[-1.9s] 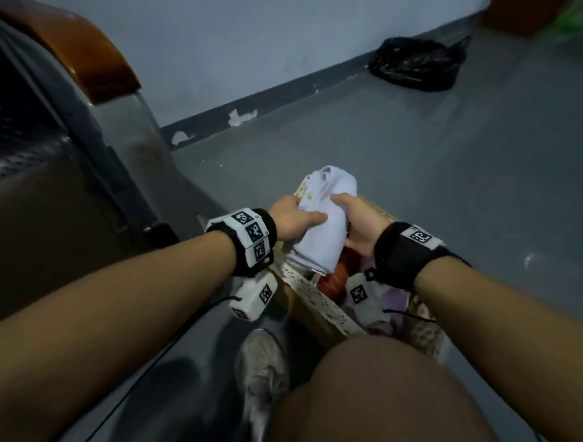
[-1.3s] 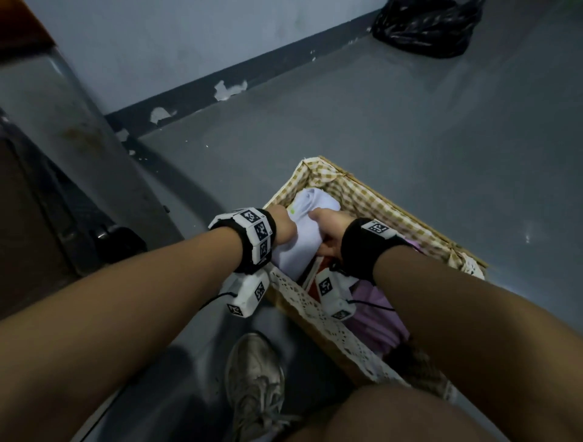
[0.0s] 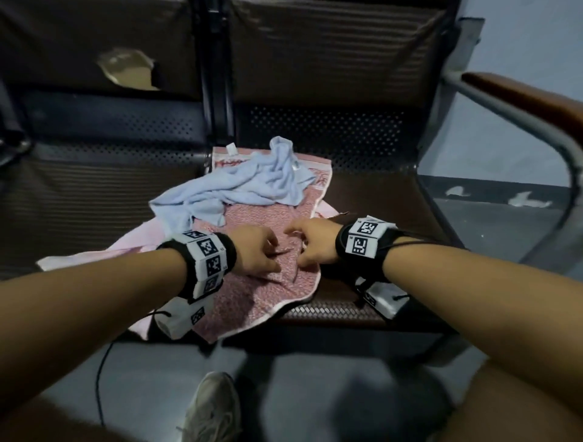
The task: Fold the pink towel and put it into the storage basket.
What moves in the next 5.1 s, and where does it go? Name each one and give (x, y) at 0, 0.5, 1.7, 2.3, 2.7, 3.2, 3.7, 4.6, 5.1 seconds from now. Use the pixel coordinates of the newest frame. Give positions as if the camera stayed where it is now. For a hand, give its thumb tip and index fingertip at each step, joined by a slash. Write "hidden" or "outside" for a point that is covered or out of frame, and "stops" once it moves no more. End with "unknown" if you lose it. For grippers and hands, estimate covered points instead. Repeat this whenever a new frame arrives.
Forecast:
speckled dark pink towel with white trim: (266, 244) (276, 241) (402, 208) (384, 208) (369, 205) (360, 183) (380, 100) (422, 71) (440, 69)
left hand: (280, 267)/(274, 241) (307, 212)/(314, 207) (380, 172)/(377, 158) (342, 138)/(344, 154) (329, 126)/(336, 141) (304, 84)/(323, 89) outside outside outside/(346, 1)
right hand: (298, 261)/(289, 232) (325, 187)/(334, 205) (417, 152)/(410, 165) (405, 164)/(415, 154) (391, 213)/(380, 225) (384, 195)/(409, 211) (431, 103)/(444, 102) (546, 20)/(519, 45) outside/(477, 37)

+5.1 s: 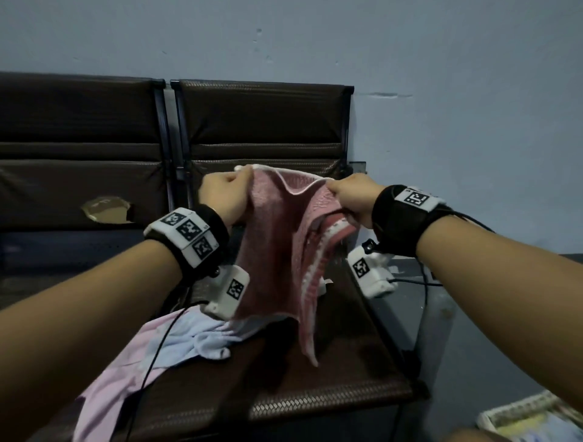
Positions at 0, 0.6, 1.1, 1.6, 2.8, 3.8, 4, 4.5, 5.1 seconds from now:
speckled dark pink towel with white trim: (287, 246) (306, 269) (307, 220) (307, 321) (301, 312) (314, 331) (303, 325) (363, 293) outside
left hand: (252, 162)/(254, 192) (287, 212)/(294, 200) (280, 164)/(284, 163) (277, 316)/(275, 323) (281, 349)/(287, 309) (295, 356)/(297, 317) (287, 341)/(291, 311) (351, 276)/(344, 288) outside
right hand: (327, 186)/(330, 203) (320, 209)/(309, 209) (338, 182)/(334, 185) (341, 319)/(348, 320) (325, 341)/(318, 306) (328, 312)/(335, 313) (307, 311)/(307, 294) (362, 295)/(360, 287) outside

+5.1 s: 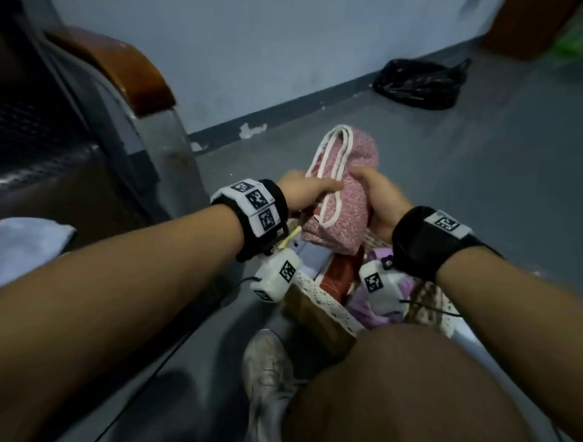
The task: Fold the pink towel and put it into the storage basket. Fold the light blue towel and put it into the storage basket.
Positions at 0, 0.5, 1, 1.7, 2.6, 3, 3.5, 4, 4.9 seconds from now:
speckled dark pink towel with white trim: (339, 190) (346, 264) (341, 264) hidden hidden hidden hidden hidden hidden
plain light blue towel: (29, 244) (29, 244) (29, 244) (29, 244) outside outside outside outside outside
left hand: (342, 186)/(331, 193) (344, 257)/(331, 249) (322, 217)/(315, 218) outside outside outside outside outside outside
right hand: (344, 172)/(335, 181) (346, 255)/(349, 266) (334, 207)/(339, 215) outside outside outside outside outside outside

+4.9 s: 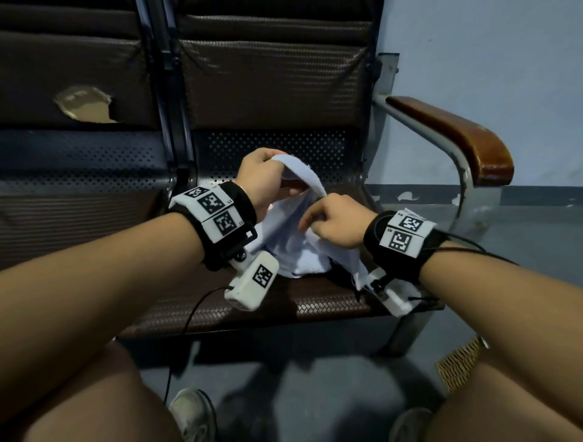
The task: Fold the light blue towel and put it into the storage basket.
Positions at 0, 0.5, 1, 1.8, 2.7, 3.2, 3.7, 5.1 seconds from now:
plain light blue towel: (293, 223) (291, 217) (283, 212) (292, 213) (297, 218) (285, 209) (283, 194) (302, 204)
left hand: (282, 172)/(290, 162) (265, 168)/(272, 164) (230, 160)/(246, 143) (256, 157)/(258, 157) (240, 195)/(240, 199) (196, 161)/(199, 162) (189, 102)/(197, 108) (298, 141)/(317, 120)
right hand: (311, 225)/(307, 235) (313, 180)/(309, 196) (329, 212)/(339, 224) (353, 215)/(363, 227) (362, 204)/(366, 207) (338, 191)/(371, 205) (376, 147)/(356, 138) (321, 115)/(308, 121)

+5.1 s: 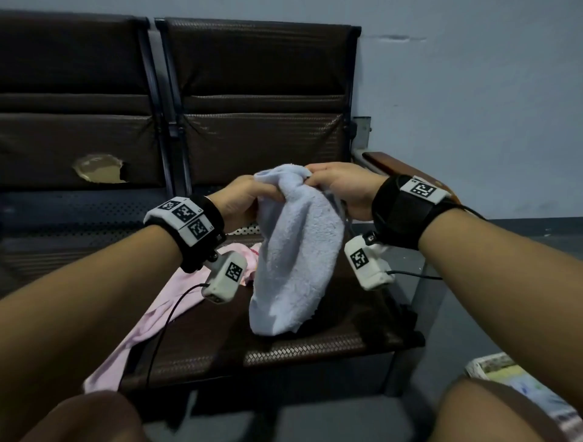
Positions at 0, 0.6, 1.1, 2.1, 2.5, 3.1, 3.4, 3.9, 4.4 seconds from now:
plain light blue towel: (293, 248) (305, 176) (304, 290) (296, 272) (300, 282) (299, 281) (284, 279) (353, 274) outside
left hand: (284, 205)/(299, 185) (285, 154)/(279, 147) (279, 305)/(277, 303) (273, 306)/(275, 274) (267, 273)/(265, 282) (279, 286)/(273, 259) (276, 292)/(274, 274) (372, 223)/(364, 215) outside
right hand: (301, 185)/(291, 188) (339, 143)/(333, 150) (335, 294)/(345, 297) (319, 291)/(316, 278) (325, 270)/(336, 275) (319, 270)/(325, 263) (290, 290)/(285, 267) (353, 261)/(349, 250) outside

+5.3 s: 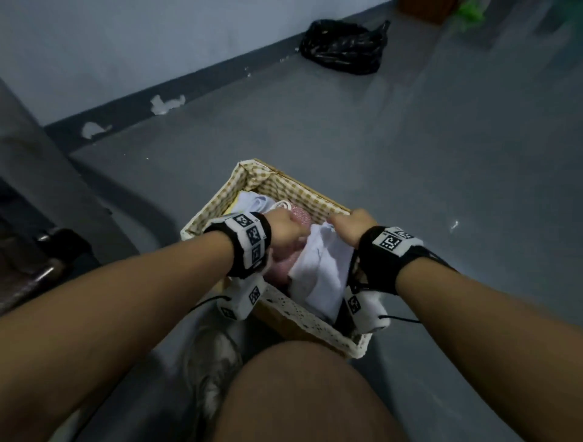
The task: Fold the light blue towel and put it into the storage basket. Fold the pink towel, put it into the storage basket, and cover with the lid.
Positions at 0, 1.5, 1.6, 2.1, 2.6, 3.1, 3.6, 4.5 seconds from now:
left hand: (307, 235)/(299, 244) outside outside outside outside outside unknown
right hand: (329, 216)/(336, 226) outside outside outside outside outside outside outside

